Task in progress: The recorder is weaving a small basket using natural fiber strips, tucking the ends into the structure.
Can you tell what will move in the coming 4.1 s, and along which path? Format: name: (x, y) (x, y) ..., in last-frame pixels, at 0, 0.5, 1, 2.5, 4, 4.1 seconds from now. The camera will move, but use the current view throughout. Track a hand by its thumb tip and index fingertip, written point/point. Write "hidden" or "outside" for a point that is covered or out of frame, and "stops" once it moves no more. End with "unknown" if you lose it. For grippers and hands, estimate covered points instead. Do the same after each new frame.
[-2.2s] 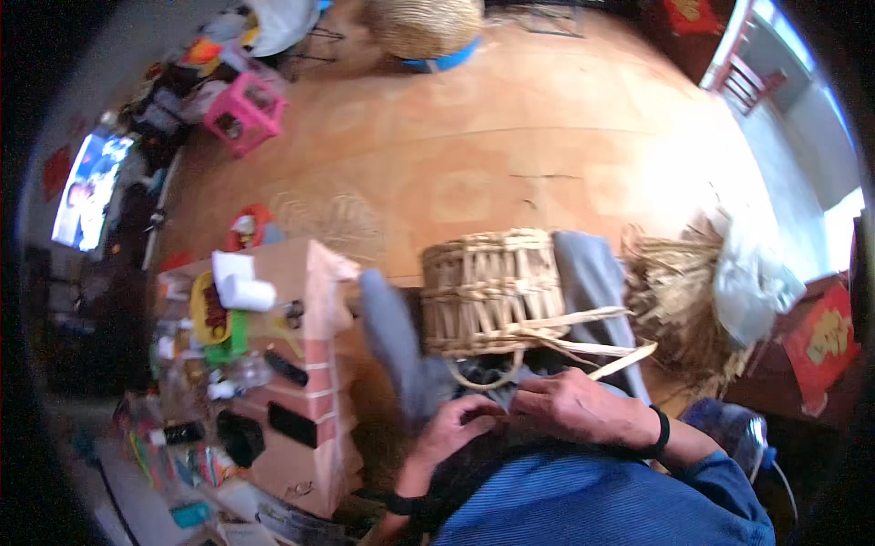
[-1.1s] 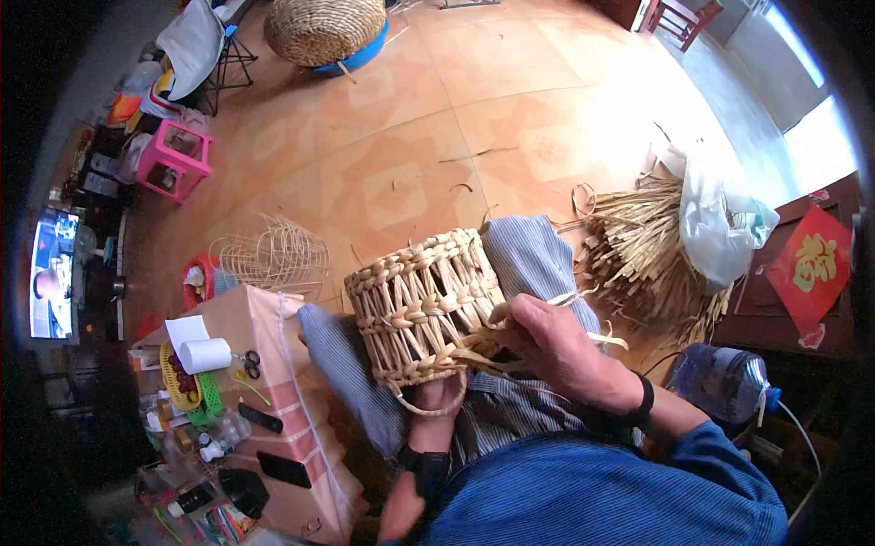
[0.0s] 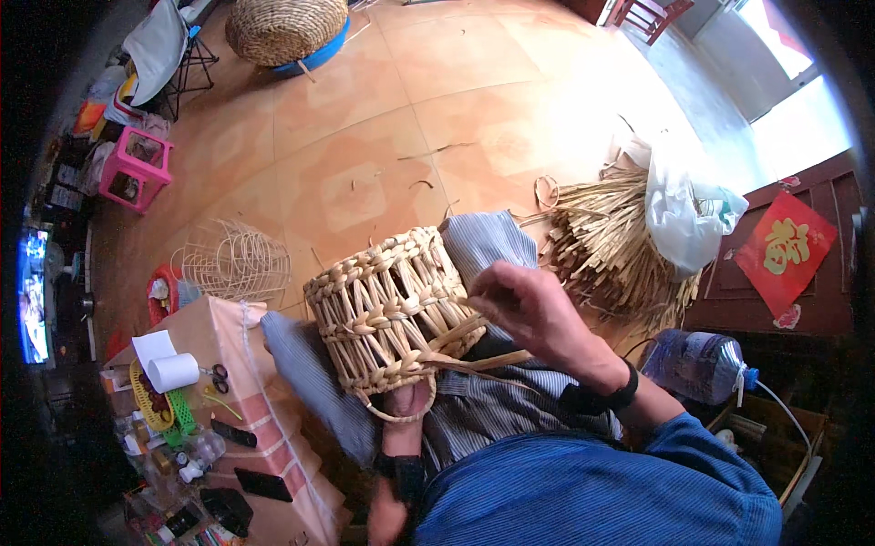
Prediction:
natural fiber weaving strip: (462, 328) (562, 306) (519, 319) (533, 270) hidden hidden
left hand: (416, 361)/(408, 342) (382, 369)/(382, 329) (421, 352)/(419, 327) (464, 324)/(453, 298) (457, 324)/(439, 297) (455, 324)/(437, 298)
right hand: (470, 305)/(476, 296) (483, 355)/(475, 336) (474, 376)/(472, 351) (454, 316)/(469, 303) (463, 305)/(456, 296) (464, 305)/(456, 297)

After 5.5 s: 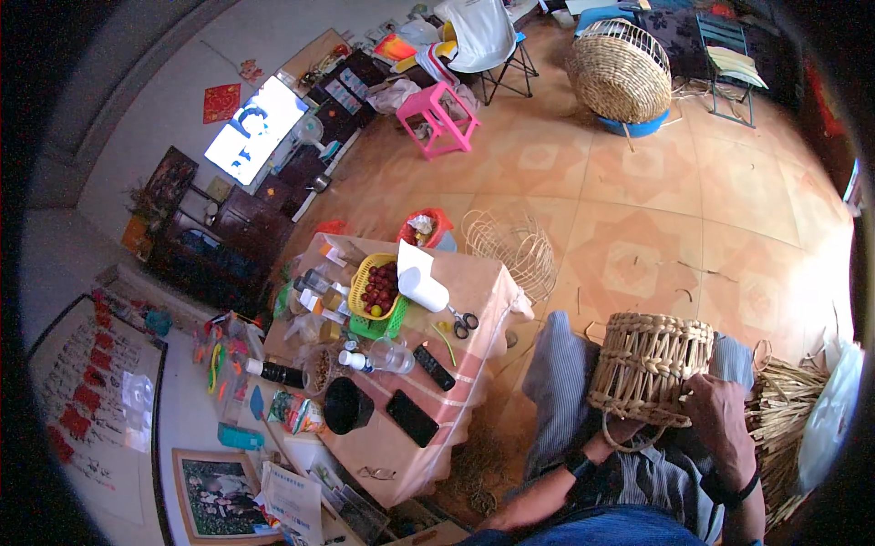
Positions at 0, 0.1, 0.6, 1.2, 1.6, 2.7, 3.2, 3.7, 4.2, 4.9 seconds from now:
small woven basket: (651, 367) (653, 366) (652, 366) (651, 367) (652, 367) (649, 373) (624, 372) (632, 369) (636, 367) (648, 368)
left hand: (647, 411)/(648, 390) (645, 419)/(651, 399) (645, 419)/(656, 405) (648, 417)/(657, 403) (643, 417)/(652, 404) (626, 420)/(635, 400) (613, 426)/(613, 400) (610, 429)/(616, 415) (619, 426)/(630, 404) (652, 444)/(641, 411)
right hand: (693, 403)/(695, 396) (693, 404)/(697, 397) (688, 402)/(694, 393) (690, 405)/(700, 396) (700, 400)/(702, 392) (670, 452)/(677, 438) (681, 463)/(682, 440) (681, 414)/(686, 398) (679, 412)/(683, 394) (679, 415)/(681, 407)

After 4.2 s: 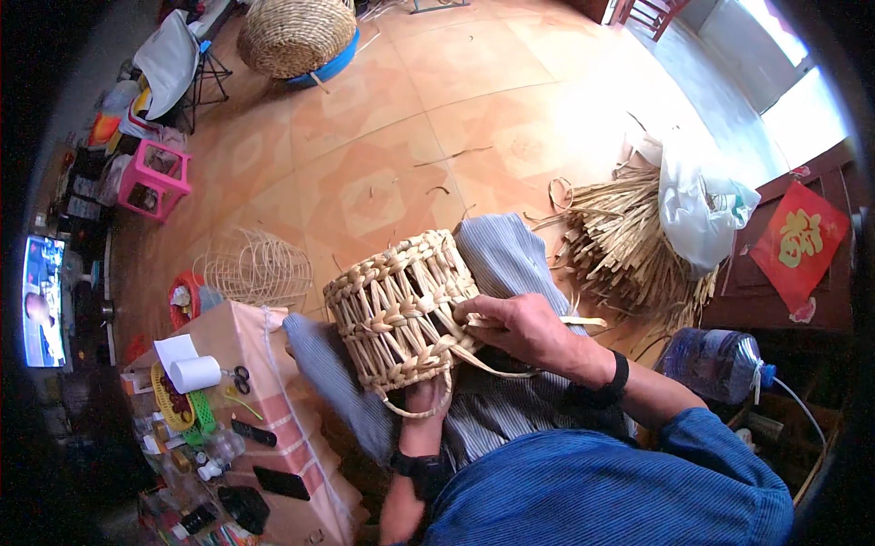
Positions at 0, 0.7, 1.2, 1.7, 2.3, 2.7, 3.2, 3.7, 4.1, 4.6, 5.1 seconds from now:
small woven basket: (405, 310) (409, 309) (404, 311) (407, 311) (413, 308) (415, 314) (422, 315) (420, 310) (413, 307) (419, 303) (421, 303)
natural fiber weaving strip: (577, 321) (580, 314) (481, 331) (580, 317) (582, 325) (584, 330) (580, 330) (563, 338) (581, 283) (573, 291) (537, 317)
left hand: (446, 360)/(437, 337) (477, 369)/(445, 343) (472, 364)/(443, 340) (498, 430)/(495, 402) (465, 356)/(464, 331) (456, 375)/(456, 355) (461, 367)/(453, 351) (456, 378)/(445, 359) (450, 391)/(449, 351) (448, 382)/(445, 353) (452, 388)/(449, 354)
right hand: (471, 334)/(462, 313) (474, 337)/(470, 326) (482, 343)/(479, 327) (478, 346)/(473, 327) (494, 344)/(496, 330) (505, 351)/(499, 343) (522, 373)/(517, 362) (659, 311)/(672, 313) (513, 336)/(511, 325) (506, 358)/(497, 351) (484, 409)/(497, 388)

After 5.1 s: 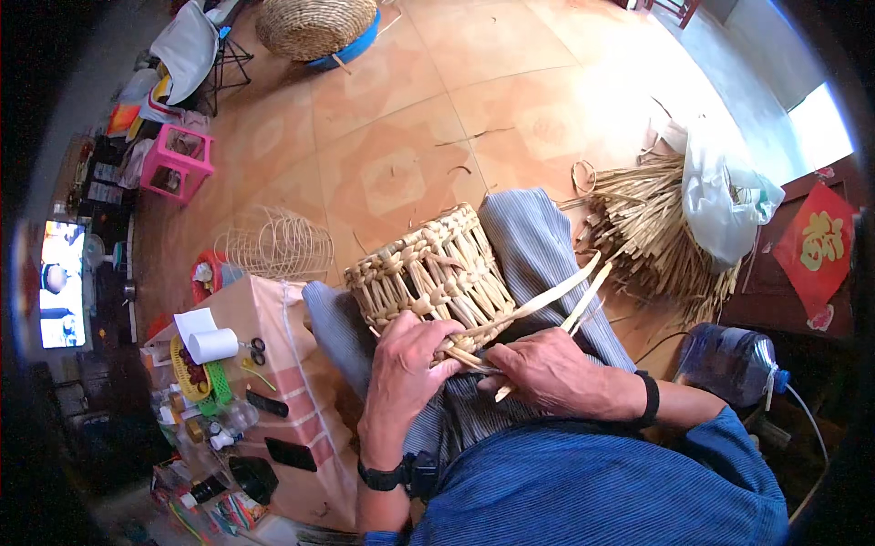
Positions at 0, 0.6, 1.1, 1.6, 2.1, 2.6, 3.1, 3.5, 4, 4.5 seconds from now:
small woven basket: (431, 278) (421, 282) (427, 285) (417, 279) (408, 283) (425, 273) (430, 271) (426, 275) (446, 269) (422, 276)
natural fiber weaving strip: (547, 298) (576, 266) (551, 242) (560, 256) (543, 248) (548, 252) (546, 245) (529, 268) (508, 296) (577, 261)
left hand: (459, 365)/(457, 331) (464, 372)/(458, 320) (477, 346)/(472, 336) (467, 332)/(461, 321) (503, 388)/(507, 380) (457, 305)/(458, 276) (492, 306)/(479, 279) (482, 314)/(469, 287) (490, 334)/(484, 316) (463, 346)/(450, 306)
right hand: (489, 388)/(504, 368) (492, 303)/(491, 299) (481, 298)/(473, 285) (481, 306)/(463, 285) (472, 294)/(467, 292) (471, 285)/(459, 279) (471, 288)/(466, 281) (466, 300)/(465, 288) (512, 259)/(487, 255) (479, 314)/(477, 300)

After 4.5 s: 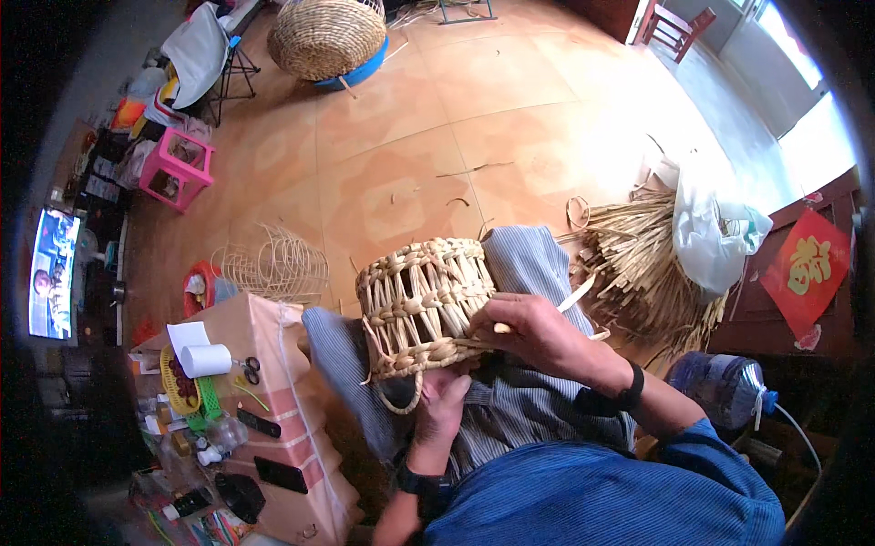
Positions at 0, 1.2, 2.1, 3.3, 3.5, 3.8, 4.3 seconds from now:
small woven basket: (427, 304) (421, 305) (420, 306) (444, 311) (426, 314) stops
natural fiber weaving strip: (577, 293) (568, 309) (564, 301) (601, 325) (553, 320) (518, 380) (540, 333)
left hand: (464, 374)/(452, 334) (455, 345)/(464, 331) (460, 339)/(459, 319) (487, 365)/(489, 347) (476, 371)/(474, 351) (447, 371)/(432, 346) (442, 372)/(432, 343)
right hand: (482, 343)/(480, 330) (482, 337)/(473, 324) (482, 328)/(486, 324) (518, 373)/(516, 359) (489, 378)/(471, 364) (544, 406)/(542, 395) (596, 296)/(588, 264)

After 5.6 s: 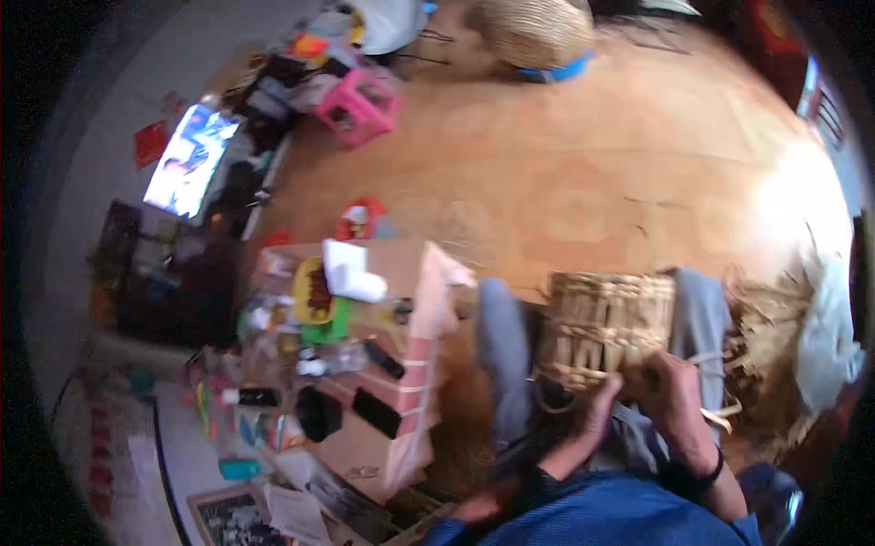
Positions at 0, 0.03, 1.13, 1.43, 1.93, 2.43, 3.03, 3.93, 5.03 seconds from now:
natural fiber weaving strip: (706, 359) (706, 356) (700, 352) (703, 354) (711, 380) (717, 406) (710, 390) (712, 391) (718, 369)
left hand: (611, 375)/(617, 369) (615, 376)/(620, 369) (615, 368)/(628, 366) (615, 364)/(629, 363) (617, 367)/(631, 363) (612, 368)/(620, 369) (599, 372)/(605, 357) (609, 388)/(609, 363) (602, 374)/(600, 352)
right hand: (629, 378)/(647, 380) (630, 377)/(650, 379) (635, 366)/(642, 368) (635, 369)/(641, 367) (641, 363)/(649, 360) (629, 372)/(640, 366) (623, 375)/(634, 369) (624, 381)/(632, 375) (647, 388)/(659, 373)

